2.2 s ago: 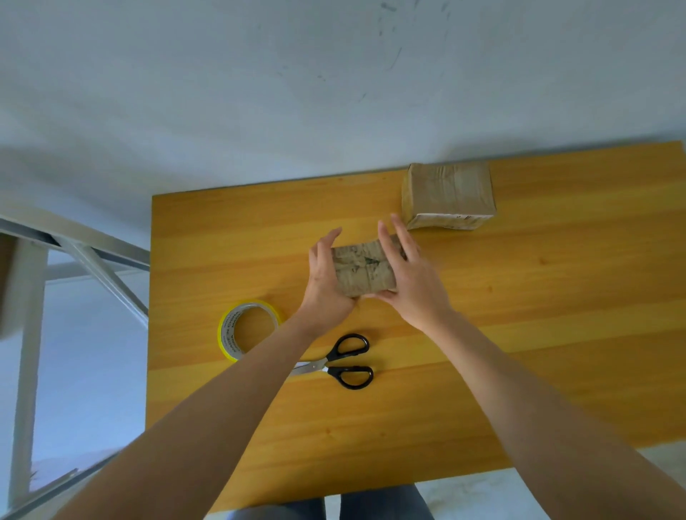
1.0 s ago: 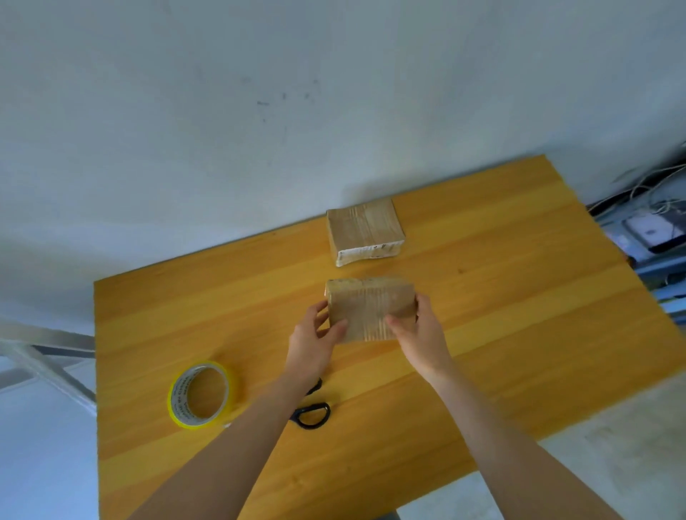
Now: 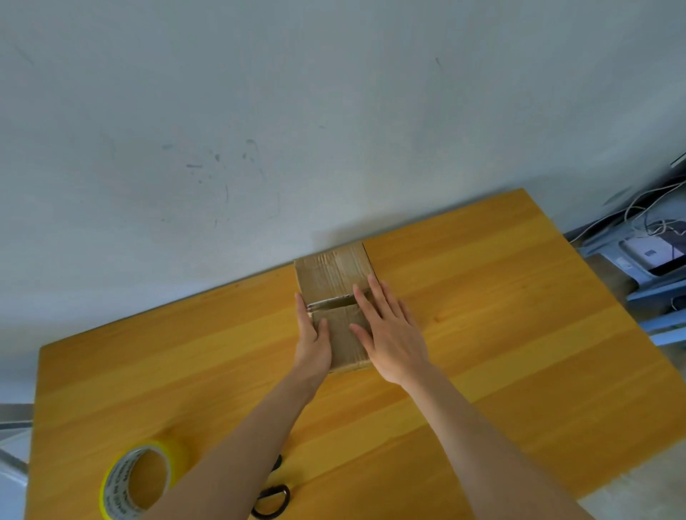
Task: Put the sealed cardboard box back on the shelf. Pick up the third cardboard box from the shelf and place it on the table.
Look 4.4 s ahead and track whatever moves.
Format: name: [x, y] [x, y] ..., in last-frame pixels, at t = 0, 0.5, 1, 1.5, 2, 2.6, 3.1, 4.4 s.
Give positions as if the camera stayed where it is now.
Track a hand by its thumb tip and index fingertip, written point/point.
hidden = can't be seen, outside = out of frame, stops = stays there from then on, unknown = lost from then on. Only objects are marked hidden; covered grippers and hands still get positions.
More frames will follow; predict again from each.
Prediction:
small taped cardboard box: [348, 336] [366, 319] [377, 315] stops
small taped cardboard box with white edge: [334, 276] [356, 260] stops
left hand: [323, 315]/[298, 289] [338, 295]/[318, 270] [256, 386]/[253, 329] outside unknown
right hand: [352, 323]/[358, 282] [368, 300]/[381, 262] [323, 386]/[363, 322] outside outside unknown

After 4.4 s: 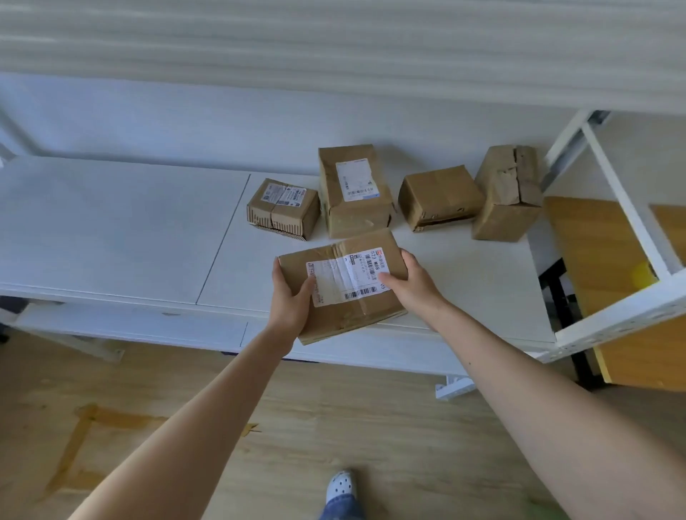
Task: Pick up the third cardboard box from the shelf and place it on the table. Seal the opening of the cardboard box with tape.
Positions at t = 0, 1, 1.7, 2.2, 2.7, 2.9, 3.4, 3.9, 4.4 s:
larger cardboard box with white shipping label: [342, 284] outside outside outside outside outside outside outside outside
left hand: [310, 274]/[280, 255] outside outside outside outside outside/[684, 173] outside outside outside
right hand: [379, 274]/[387, 252] outside outside outside outside outside outside outside outside

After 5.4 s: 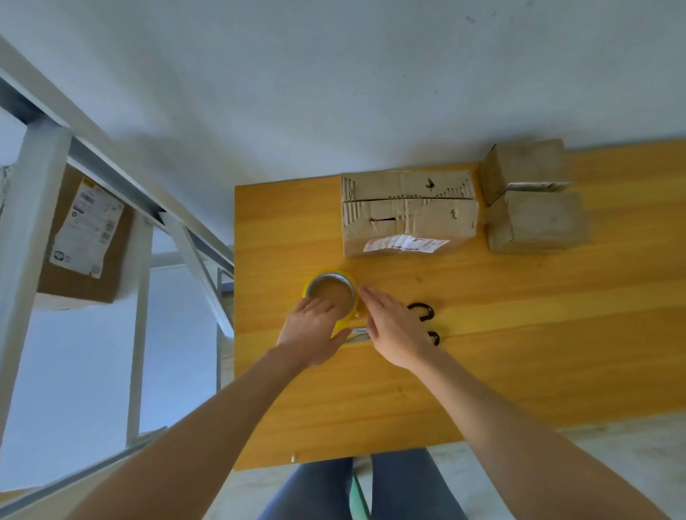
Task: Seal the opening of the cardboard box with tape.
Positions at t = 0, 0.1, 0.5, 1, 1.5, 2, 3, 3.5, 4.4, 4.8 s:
yellow roll of tape: [330, 296] [330, 296] [317, 287] [320, 280] [330, 275] [318, 300] [316, 278] [319, 259] [307, 208] [288, 209]
left hand: [350, 326]/[341, 314] [344, 318]/[343, 303] [333, 301]/[328, 307] [325, 313]/[314, 308] [333, 304]/[317, 304] [316, 296]/[311, 295] [323, 259]/[325, 260] [329, 244]/[299, 258] [328, 177]/[307, 198] [322, 191]/[302, 204]
right hand: [367, 312]/[359, 280] [361, 314]/[360, 280] [342, 305]/[344, 270] [337, 275]/[342, 269] [357, 264]/[353, 271] [353, 261]/[348, 268] [363, 223]/[364, 227] [416, 206]/[413, 223] [497, 187]/[496, 195] [494, 191]/[493, 196]

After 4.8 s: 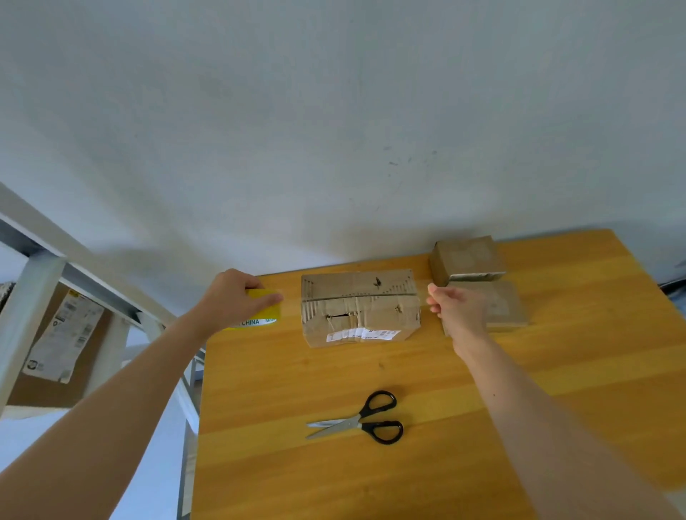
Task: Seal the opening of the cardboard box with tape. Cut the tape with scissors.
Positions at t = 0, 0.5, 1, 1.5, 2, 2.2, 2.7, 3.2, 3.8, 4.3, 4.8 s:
yellow roll of tape: [253, 308] [260, 303] [260, 305] [266, 313] [268, 326] [270, 327] [272, 331] [276, 333] [264, 327] [272, 338] [267, 337]
left hand: [282, 292]/[264, 305] [288, 288]/[270, 302] [288, 291]/[265, 305] [300, 293]/[294, 277] [298, 302]/[300, 275] [299, 303]/[300, 276] [300, 303]/[299, 277] [303, 303]/[303, 281] [290, 318]/[293, 308] [300, 326]/[298, 314] [293, 326]/[292, 316]
right hand: [430, 286]/[429, 291] [431, 287]/[430, 291] [422, 290]/[419, 297] [419, 289]/[414, 295] [422, 280]/[422, 275] [385, 289]/[404, 268] [348, 310]/[368, 274] [292, 334]/[305, 295] [307, 331]/[307, 297] [347, 379]/[332, 347] [385, 418]/[369, 397]

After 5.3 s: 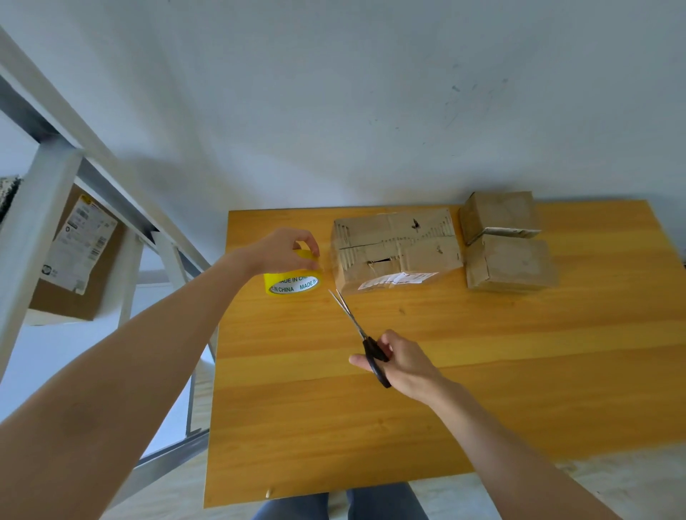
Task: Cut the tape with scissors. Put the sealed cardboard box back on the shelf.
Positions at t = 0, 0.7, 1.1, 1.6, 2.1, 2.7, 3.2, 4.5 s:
yellow roll of tape: [292, 273] [287, 270] [266, 252] [271, 284] [276, 294] [298, 300] [299, 316] [316, 282]
black-handled scissors: [364, 339] [341, 297] [349, 306] [346, 331] [347, 344] stops
left hand: [320, 264]/[321, 254] [317, 264]/[317, 255] [296, 257]/[300, 244] [287, 265]/[299, 261] [293, 275]/[303, 268] [328, 283]/[333, 252] [333, 293]/[289, 293] [345, 264]/[306, 277]
right hand: [349, 359]/[382, 357] [325, 301]/[350, 325] [333, 314]/[364, 336] [352, 338]/[366, 337] [360, 353]/[364, 342] [338, 271]/[334, 276] [412, 259]/[406, 271] [447, 234]/[447, 233]

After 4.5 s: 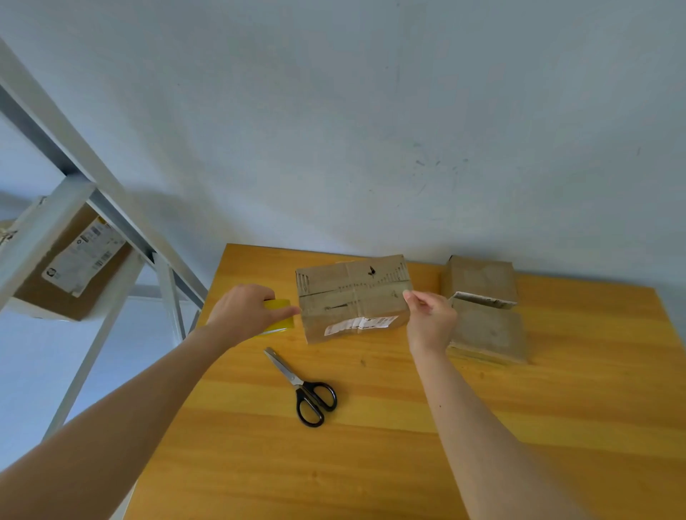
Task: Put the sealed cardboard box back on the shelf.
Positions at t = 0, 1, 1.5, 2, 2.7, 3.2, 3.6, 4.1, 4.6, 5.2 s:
yellow roll of tape: [268, 317] [267, 319] [270, 317] [269, 320] [259, 321] [256, 323] [255, 323] [256, 325] [257, 329] [252, 310]
black-handled scissors: [300, 386] [300, 386] [300, 386] [300, 386] [300, 386] [302, 385] [304, 386] [312, 408] [301, 356] [304, 346]
left hand: [300, 305]/[259, 312] [303, 307]/[261, 309] [306, 306]/[265, 309] [298, 302]/[262, 311] [284, 317]/[286, 303] [286, 320]/[286, 305] [285, 319]/[285, 305] [286, 321]/[287, 308] [290, 322]/[289, 309] [282, 311]/[283, 296]
right hand: [406, 292]/[408, 290] [395, 290]/[414, 265] [329, 325]/[359, 287] [299, 329]/[312, 295] [304, 325]/[311, 294] [309, 401]/[324, 384] [317, 399]/[325, 391] [287, 449]/[316, 437] [270, 371]/[302, 388] [287, 355]/[309, 380]

